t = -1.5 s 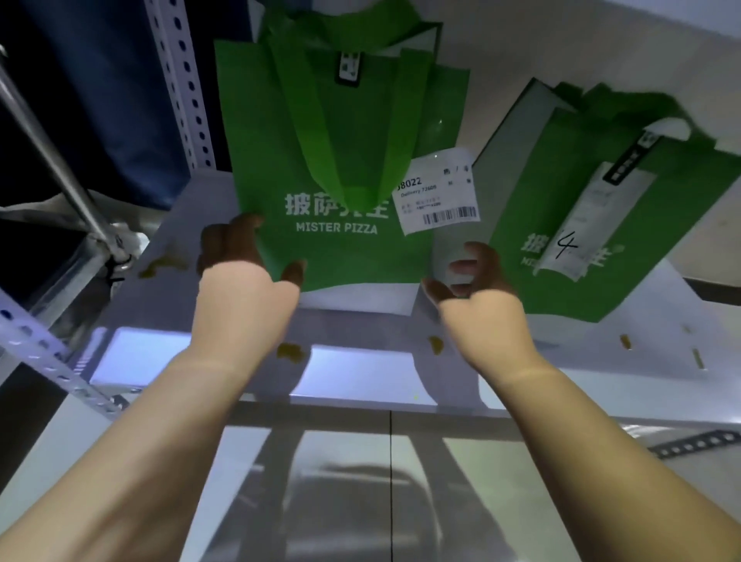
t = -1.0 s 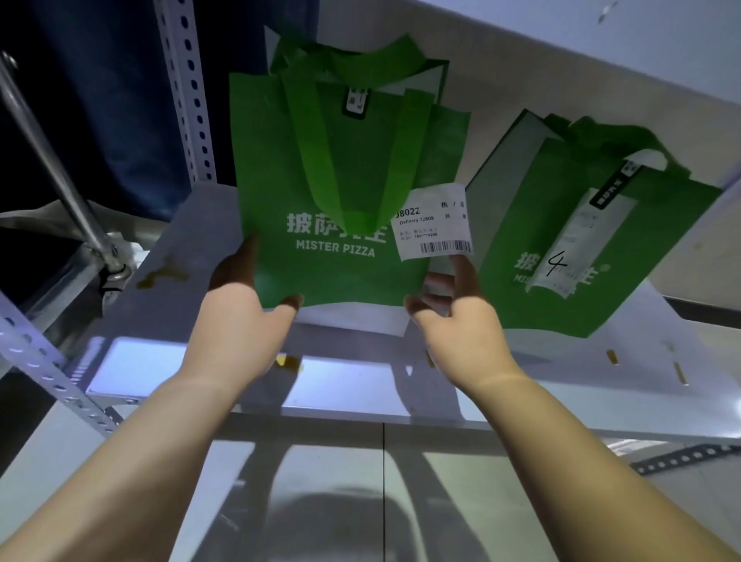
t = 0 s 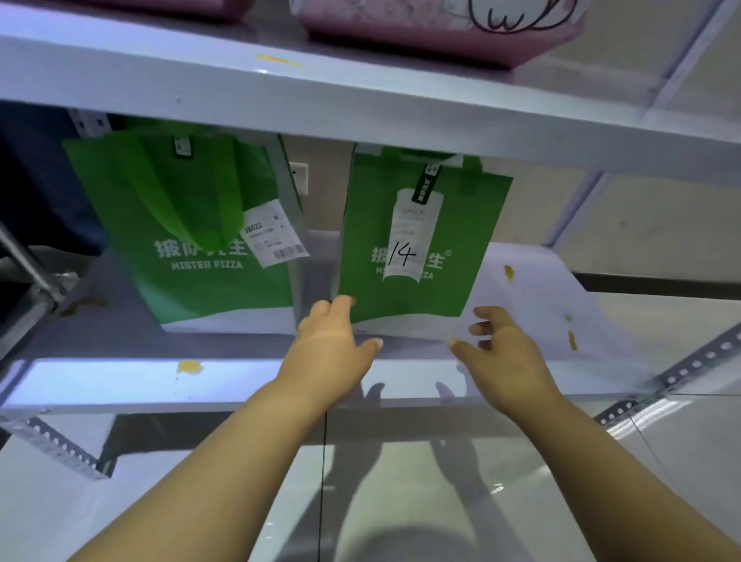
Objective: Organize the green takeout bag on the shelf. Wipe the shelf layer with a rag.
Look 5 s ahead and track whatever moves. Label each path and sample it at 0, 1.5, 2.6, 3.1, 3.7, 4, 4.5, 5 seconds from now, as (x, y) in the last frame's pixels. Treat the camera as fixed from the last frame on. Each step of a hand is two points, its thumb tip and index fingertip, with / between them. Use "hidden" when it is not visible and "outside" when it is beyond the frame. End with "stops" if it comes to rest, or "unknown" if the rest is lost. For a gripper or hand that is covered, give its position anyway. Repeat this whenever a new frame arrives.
left hand: (378, 330)/(349, 292) (394, 350)/(381, 318) unknown
right hand: (449, 336)/(470, 306) (464, 351)/(467, 338) unknown

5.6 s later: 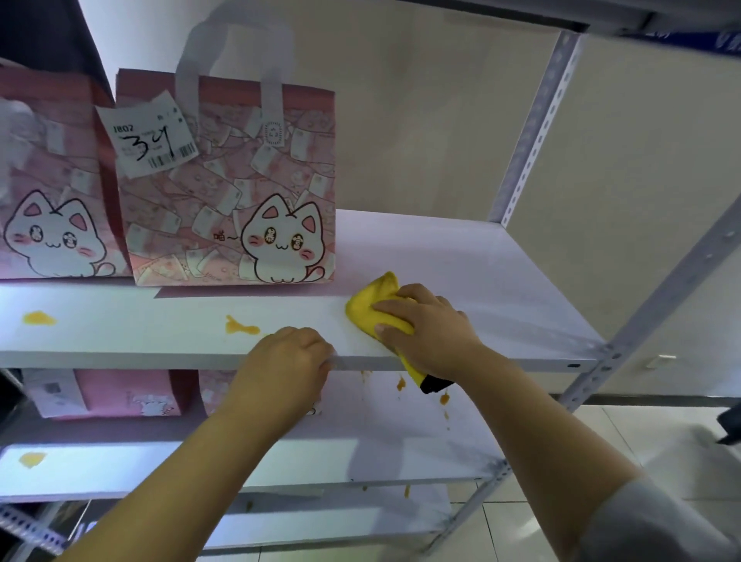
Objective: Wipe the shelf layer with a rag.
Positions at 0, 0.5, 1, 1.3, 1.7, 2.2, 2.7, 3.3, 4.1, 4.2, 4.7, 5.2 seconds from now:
yellow rag with black trim: (384, 315) (413, 311) (494, 324) (396, 321) (384, 330) (262, 328) (242, 338) (261, 306) (381, 272) (399, 271) (407, 300) (381, 292)
pink cat bag with label marked 39: (229, 183) (229, 183) (229, 183) (229, 183) (229, 183) (229, 183) (229, 183) (229, 183) (324, 180) (347, 179) (381, 173) (380, 173)
left hand: (319, 367)/(323, 364) (321, 362)/(320, 363) (329, 353)/(325, 358) (330, 365)/(324, 368) (242, 389)/(236, 368) (165, 379)/(152, 357) (142, 380)/(145, 364) (134, 284)/(131, 245) (255, 226)/(244, 219) (280, 218)/(268, 215) (317, 219)/(304, 207) (261, 251)/(257, 229)
right hand: (377, 322)/(371, 302) (409, 314)/(405, 294) (496, 320)/(494, 303) (392, 331)/(386, 307) (382, 336)/(373, 312) (258, 330)/(261, 299) (241, 337)/(239, 311) (256, 312)/(264, 278) (375, 261)/(385, 234) (395, 261)/(403, 236) (393, 308)/(407, 270) (374, 293)/(377, 257)

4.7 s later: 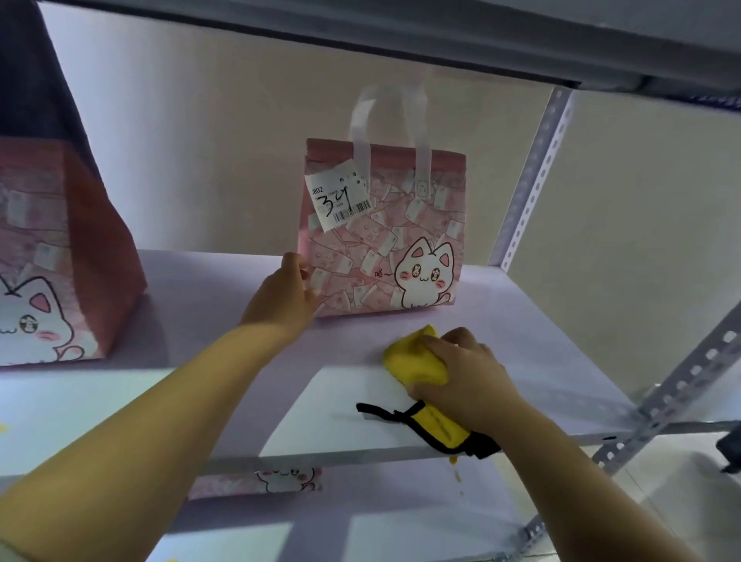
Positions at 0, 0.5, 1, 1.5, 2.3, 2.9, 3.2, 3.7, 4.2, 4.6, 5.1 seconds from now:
yellow rag with black trim: (423, 371) (396, 367) (222, 338) (136, 296) (209, 272) (188, 294) (189, 400) (75, 408) outside outside outside
pink cat bag with long receipt: (56, 255) (56, 255) (56, 255) (42, 254) (99, 223) (59, 218) stops
left hand: (319, 283)/(303, 269) (259, 327)/(254, 302) outside/(2, 356) outside (48, 286)/(76, 244) (2, 312)/(23, 260) outside outside outside outside outside
right hand: (409, 383)/(419, 334) (388, 368)/(388, 325) (217, 356)/(212, 299) (133, 307)/(125, 254) (206, 289)/(204, 244) (188, 308)/(166, 259) (168, 408)/(178, 348) (41, 403)/(78, 362) outside outside outside

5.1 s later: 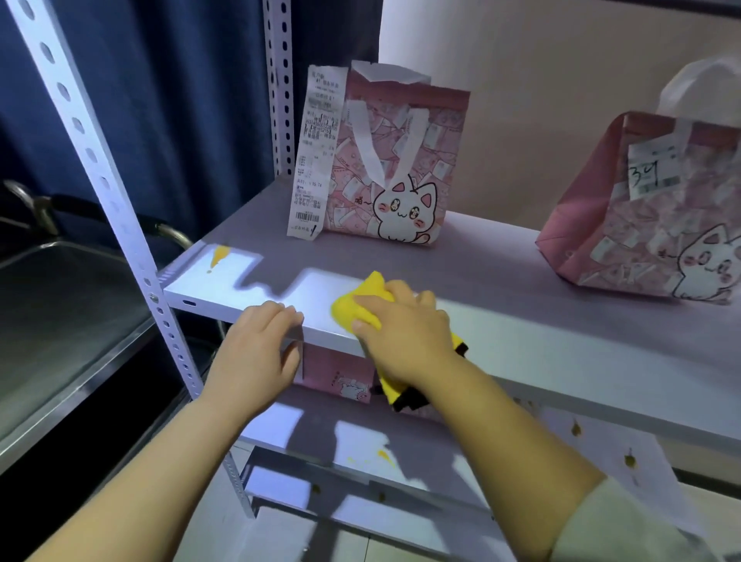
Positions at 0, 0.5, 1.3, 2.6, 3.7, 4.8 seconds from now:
yellow rag with black trim: (367, 313) (382, 312) (245, 265) (263, 272) (262, 298) (646, 407)
left hand: (287, 354)/(294, 323) (270, 360)/(278, 326) (135, 208)/(93, 146) (137, 216)/(93, 148) (158, 257)/(105, 196) (406, 398)/(401, 363)
right hand: (356, 316)/(355, 296) (371, 310)/(371, 287) (236, 253)/(248, 241) (250, 264)/(256, 262) (251, 287)/(258, 273) (648, 395)/(654, 370)

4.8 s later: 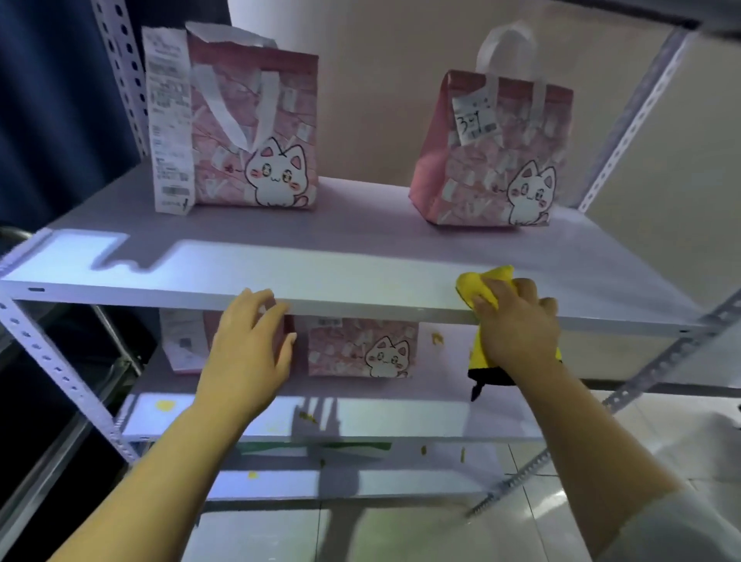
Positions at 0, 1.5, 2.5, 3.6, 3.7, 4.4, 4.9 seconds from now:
yellow rag with black trim: (486, 307) (545, 445) (516, 366) (494, 403) (482, 404) (470, 349) (472, 348)
left hand: (286, 337)/(280, 308) (466, 448)/(456, 431) (463, 414)/(459, 410) (459, 408)/(444, 388) (455, 410)/(439, 388) (447, 415)/(441, 408) (445, 413)/(439, 404)
right hand: (484, 296)/(490, 278) (539, 442)/(533, 422) (512, 361)/(511, 354) (491, 419)/(485, 391) (483, 422)/(473, 396) (471, 356)/(463, 337) (474, 355)/(466, 337)

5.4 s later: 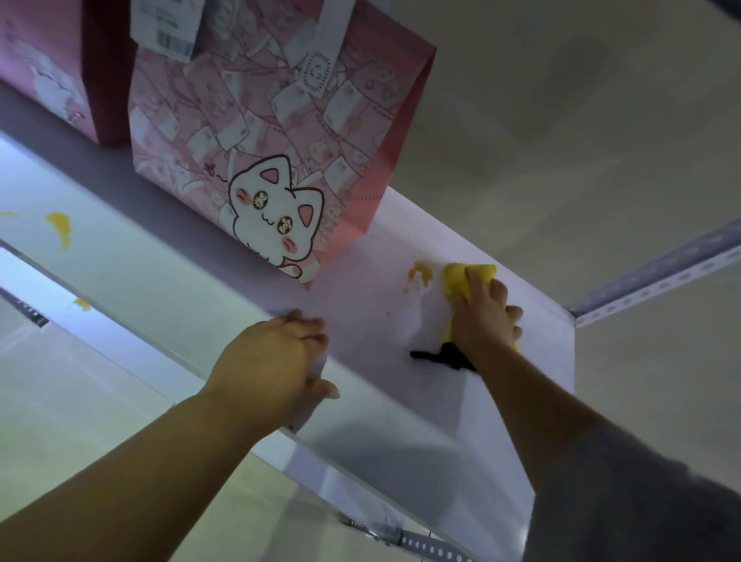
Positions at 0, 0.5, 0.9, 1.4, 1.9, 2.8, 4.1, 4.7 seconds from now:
yellow rag with black trim: (468, 292) (389, 315) (387, 302) (395, 344) (481, 399) (337, 330) (446, 431) (401, 426)
pink cat bag with J8022 label: (276, 133) (276, 133) (276, 133) (276, 133) (276, 133) (247, 100) (523, 267) (563, 291)
left hand: (349, 379)/(341, 320) (350, 379)/(342, 320) (346, 382)/(337, 324) (310, 384)/(304, 334) (308, 382)/(302, 335) (149, 163)/(104, 76) (393, 249)/(393, 250) (345, 324)/(334, 318)
right hand: (467, 297)/(474, 271) (392, 336)/(380, 298) (386, 313)/(379, 274) (387, 362)/(385, 320) (469, 415)/(481, 378) (339, 360)/(344, 302) (444, 439)/(460, 401) (400, 441)/(405, 391)

